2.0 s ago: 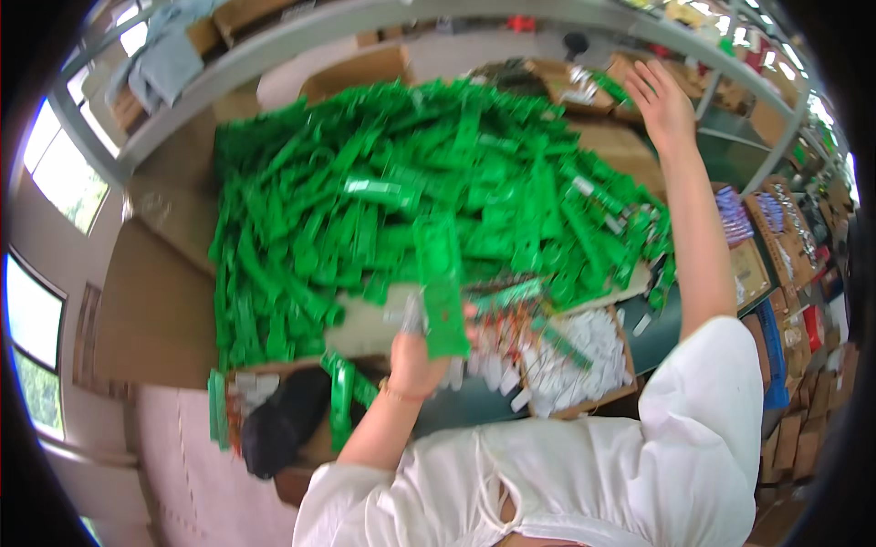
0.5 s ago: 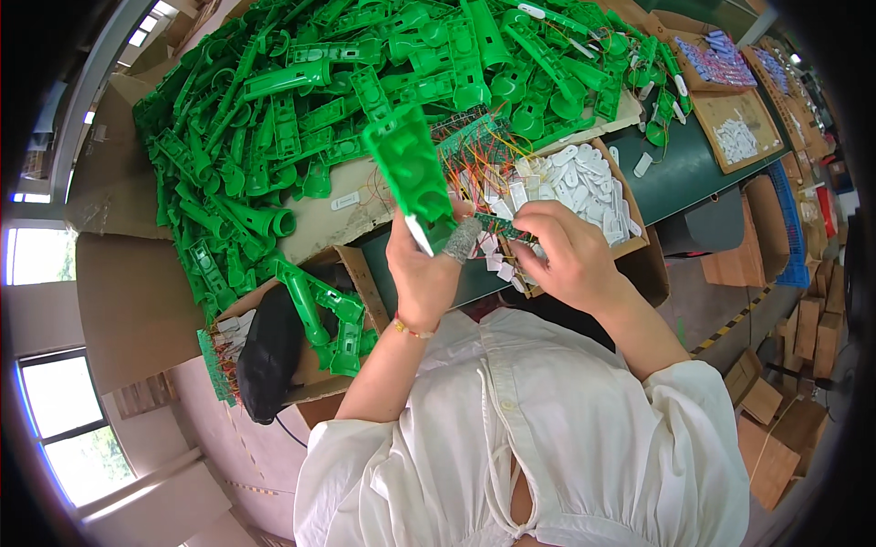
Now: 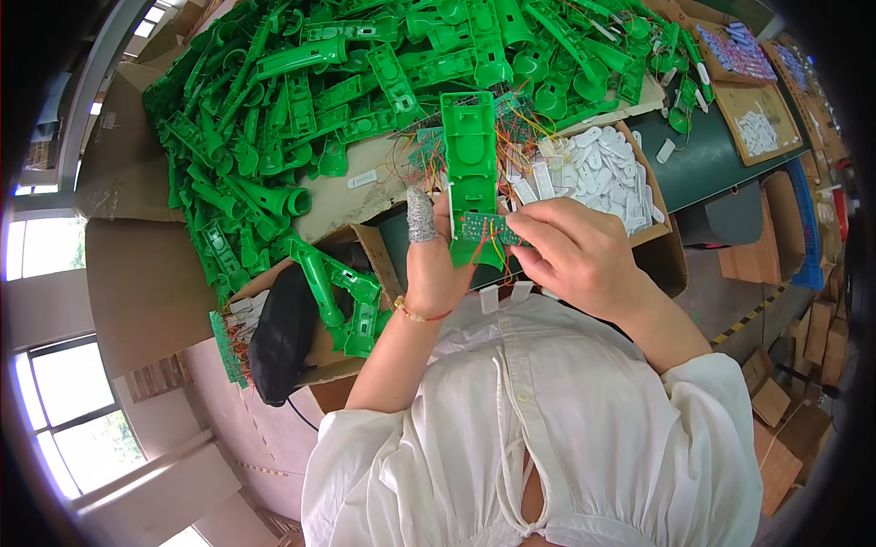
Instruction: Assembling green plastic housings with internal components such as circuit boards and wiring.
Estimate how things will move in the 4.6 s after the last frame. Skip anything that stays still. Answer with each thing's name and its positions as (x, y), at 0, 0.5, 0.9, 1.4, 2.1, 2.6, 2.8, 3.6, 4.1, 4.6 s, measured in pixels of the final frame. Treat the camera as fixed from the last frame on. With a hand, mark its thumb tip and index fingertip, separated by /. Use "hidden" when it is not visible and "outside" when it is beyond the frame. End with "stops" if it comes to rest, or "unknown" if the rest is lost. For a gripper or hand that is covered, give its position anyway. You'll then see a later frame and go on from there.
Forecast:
green plastic housing: (472, 178) (485, 188) (487, 190) (448, 174) (490, 193) (498, 212) (498, 217) (530, 218) (517, 210) (646, 229)
wired green circuit board strip: (495, 230) (507, 240) (506, 238) (544, 215) (588, 187) stops
white oval plastic switch: (450, 209) (460, 214) (461, 216) (462, 226) (465, 241) (467, 256) (465, 261) (493, 263) (486, 224) (640, 264)
left hand: (421, 190)/(485, 184) (470, 213)/(492, 193) (483, 225)/(491, 209) (456, 191)/(466, 189) (503, 245)/(492, 203) (504, 273)/(503, 225) (504, 270)/(499, 226) (510, 278)/(500, 217) (469, 226)/(513, 205) (442, 188)/(424, 161)
right hand: (527, 243)/(521, 220) (526, 253)/(517, 231) (519, 250)/(511, 227) (524, 220)/(521, 213) (514, 254)/(500, 218) (516, 285)/(500, 245) (512, 288)/(503, 246) (519, 274)/(516, 232) (534, 253)/(506, 232) (656, 253)/(628, 242)

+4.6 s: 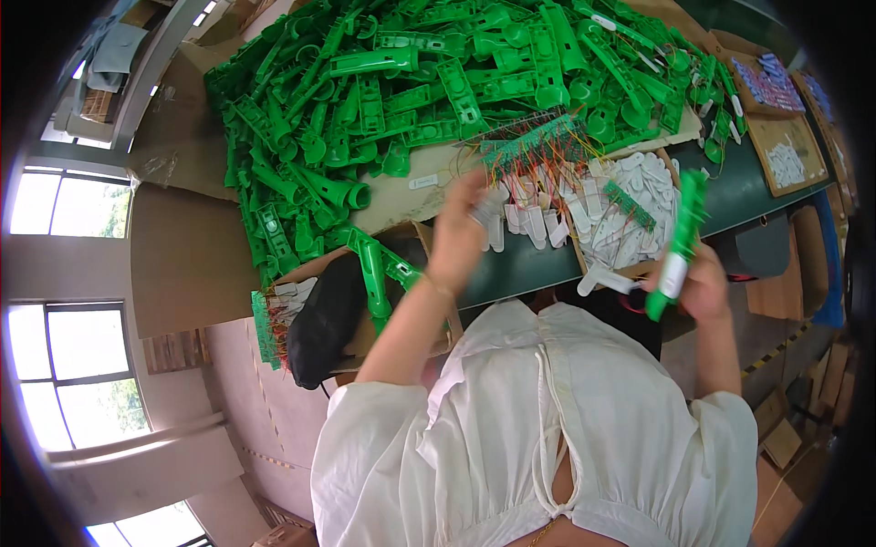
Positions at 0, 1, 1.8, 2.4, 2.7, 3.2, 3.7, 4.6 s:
green plastic housing: hidden (481, 159) (575, 205) (567, 215) (514, 204) (533, 207) (553, 178) (552, 213)
white oval plastic switch: hidden hidden hidden hidden hidden hidden (607, 230) (546, 237)
left hand: (499, 194)/(483, 169) (498, 202)/(486, 163) (520, 233)/(489, 211) (590, 267)/(577, 210) (524, 220)/(537, 212) (551, 243)/(550, 219) (579, 236)/(568, 211) (552, 246)/(559, 226)
right hand: (687, 266)/(662, 255) (635, 222)/(628, 200) (592, 268)/(619, 216) (595, 266)/(601, 245) (640, 233)/(641, 216) (649, 199)/(654, 199) (603, 241)/(605, 227) (583, 240)/(579, 243)

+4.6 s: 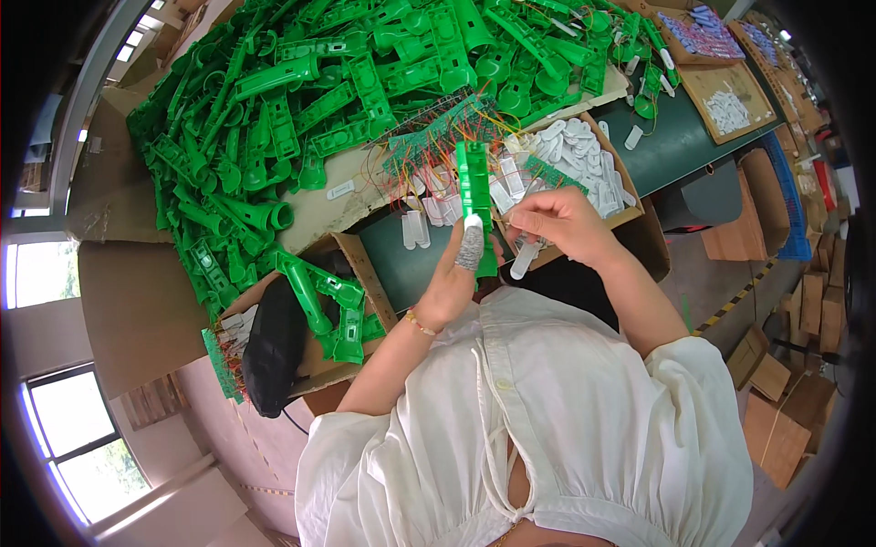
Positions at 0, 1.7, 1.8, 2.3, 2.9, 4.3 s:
green plastic housing: (475, 198) (430, 177) (418, 177) (420, 176) (419, 173) (462, 193)
wired green circuit board strip: (554, 175) (512, 215) (509, 214) (492, 228) (494, 213) (475, 237)
white oval plastic switch: (472, 224) (423, 230) (419, 229) (409, 216) (415, 218) (443, 217)
left hand: (479, 233)/(485, 211) (481, 219)/(459, 187) (477, 213)/(452, 187) (475, 221)/(454, 186) (456, 204)/(440, 187) (421, 209)/(465, 178)
right hand: (511, 221)/(507, 226) (517, 225)/(513, 206) (514, 227)/(509, 204) (518, 223)/(505, 208) (517, 228)/(504, 201) (498, 246)/(485, 219)

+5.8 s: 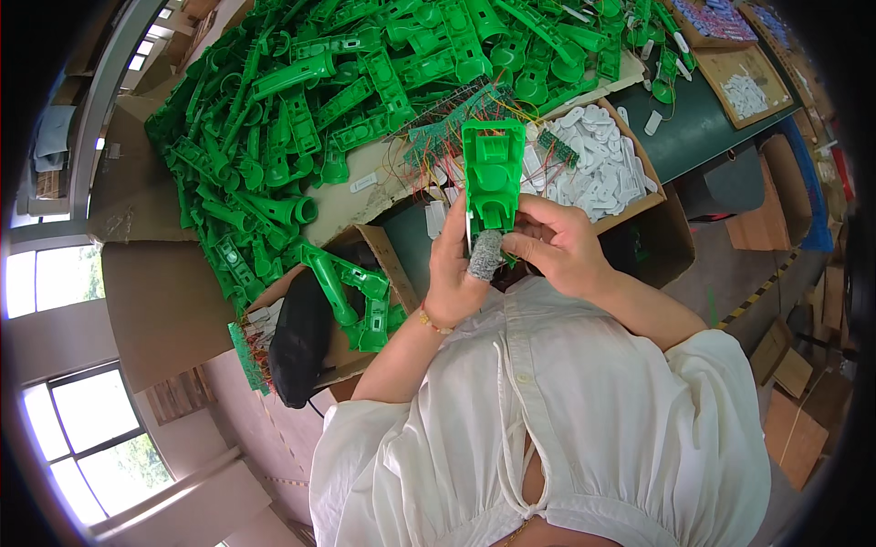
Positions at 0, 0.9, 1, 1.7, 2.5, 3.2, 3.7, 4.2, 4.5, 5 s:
green plastic housing: (493, 181) (521, 185) (532, 184) hidden hidden hidden hidden hidden hidden hidden
green plastic housing: (302, 120) (302, 120) (302, 120) (293, 128) (462, 193) (470, 195) (394, 217) (366, 252) (353, 270) (337, 292)
green plastic housing: (389, 88) (389, 88) (389, 88) (389, 88) (389, 88) (389, 88) (389, 88) (389, 88) (365, 67) (376, 155)
white oval plastic switch: (469, 228) (501, 216) (509, 217) hidden hidden hidden hidden hidden hidden hidden
left hand: (494, 240)/(477, 179) (508, 233)/(512, 184) (510, 234)/(516, 187) (306, 150)/(288, 149) (453, 206)/(490, 178) (437, 196)/(490, 179) (400, 238)/(402, 214) (383, 134)/(344, 122) (391, 94)/(361, 94) (351, 168)/(414, 130)
right hand: (505, 239)/(495, 209) (531, 233)/(519, 202) (541, 234)/(530, 203) (668, 210)/(667, 186) (532, 237)/(508, 228) (610, 169)/(608, 154) (617, 158)/(616, 150) (625, 144)/(626, 136) (619, 150)/(620, 144) (594, 158)/(593, 142)

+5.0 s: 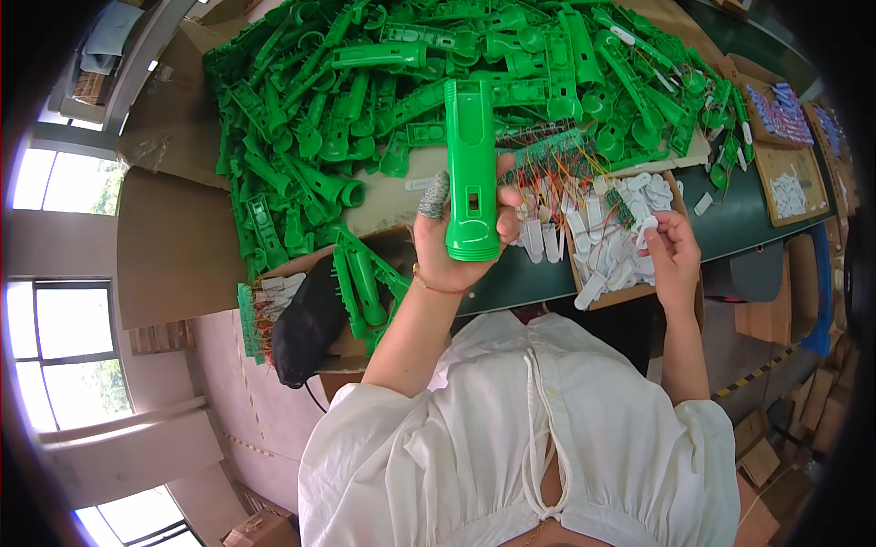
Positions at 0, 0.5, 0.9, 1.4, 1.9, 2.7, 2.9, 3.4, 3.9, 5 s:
green plastic housing: (471, 171) (504, 233) (520, 237) (543, 231) (585, 246) (580, 245) (524, 208) (554, 209) (536, 210) (558, 230)
wired green circuit board strip: (619, 208) (619, 208) (619, 208) (619, 208) (619, 208) (619, 208) (621, 205) (586, 253) (571, 288) (554, 270)
white oval plastic switch: (646, 231) (614, 264) (615, 267) (619, 271) (589, 272) (561, 273) (505, 230) (522, 249) hidden (528, 243)
left hand: (432, 172)/(504, 154) (452, 221)/(542, 214) (450, 240)/(547, 220) (553, 270)/(536, 225) (591, 306)/(578, 233) (565, 285)/(565, 241) (533, 232)/(536, 211) (574, 252)/(569, 221) (494, 196)/(543, 204) (544, 259)/(559, 225)
right hand: (649, 227)/(652, 211) (617, 265)/(620, 249) (617, 271)/(621, 260) (623, 269)/(624, 265) (602, 269)/(601, 267) (587, 264)/(588, 268) (621, 208)/(627, 198) (602, 256)/(607, 246) (581, 289)/(585, 267) (566, 281)/(561, 263)

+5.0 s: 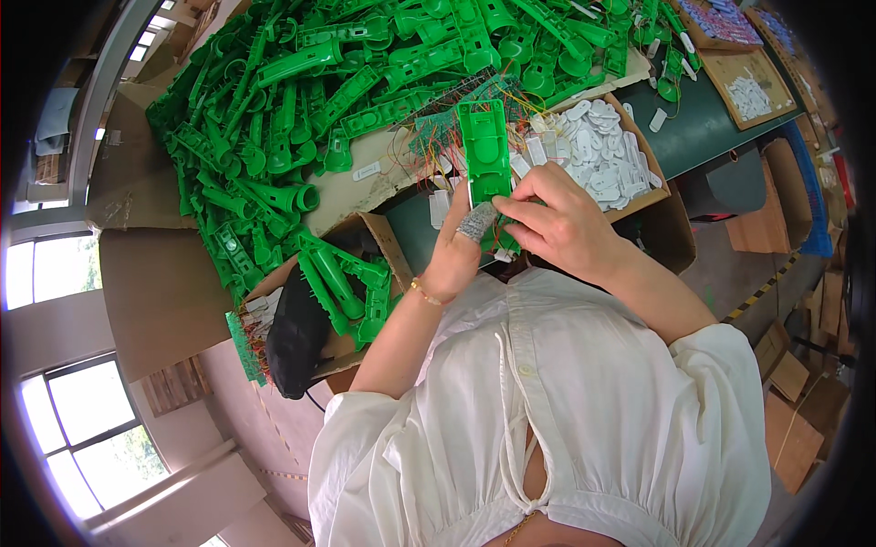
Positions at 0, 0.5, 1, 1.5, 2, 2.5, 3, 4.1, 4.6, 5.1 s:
green plastic housing: (487, 170) (472, 152) (494, 154) (518, 158) (539, 163) (543, 168) (684, 215) hidden hidden hidden
green plastic housing: (383, 116) (383, 116) (383, 116) (383, 116) (383, 116) (383, 116) (383, 116) (389, 180) (403, 185) (481, 184)
wired green circuit board strip: (504, 215) (510, 205) (544, 166) stops
white oval plastic switch: (469, 194) (464, 184) (476, 191) (493, 199) (505, 204) (518, 189) hidden hidden hidden hidden
white oval plastic switch: hidden hidden hidden hidden hidden hidden hidden hidden (598, 141) (501, 206)
left hand: (487, 205)/(498, 169) (482, 190)/(482, 163) (500, 200)/(499, 166) (511, 216)/(505, 165) (515, 225)/(510, 171) (506, 202)/(513, 165) (362, 114)/(375, 130) (346, 178)/(395, 117) (360, 174)/(409, 130) (468, 187)/(457, 150)
right hand: (519, 223)/(506, 204) (517, 205)/(522, 198) (517, 208)/(503, 181) (529, 211)/(518, 181) (525, 206)/(521, 177) (545, 194)/(537, 184) (700, 218)/(691, 183) (593, 130)/(586, 115) (587, 141)/(590, 134) (502, 214)/(505, 210)

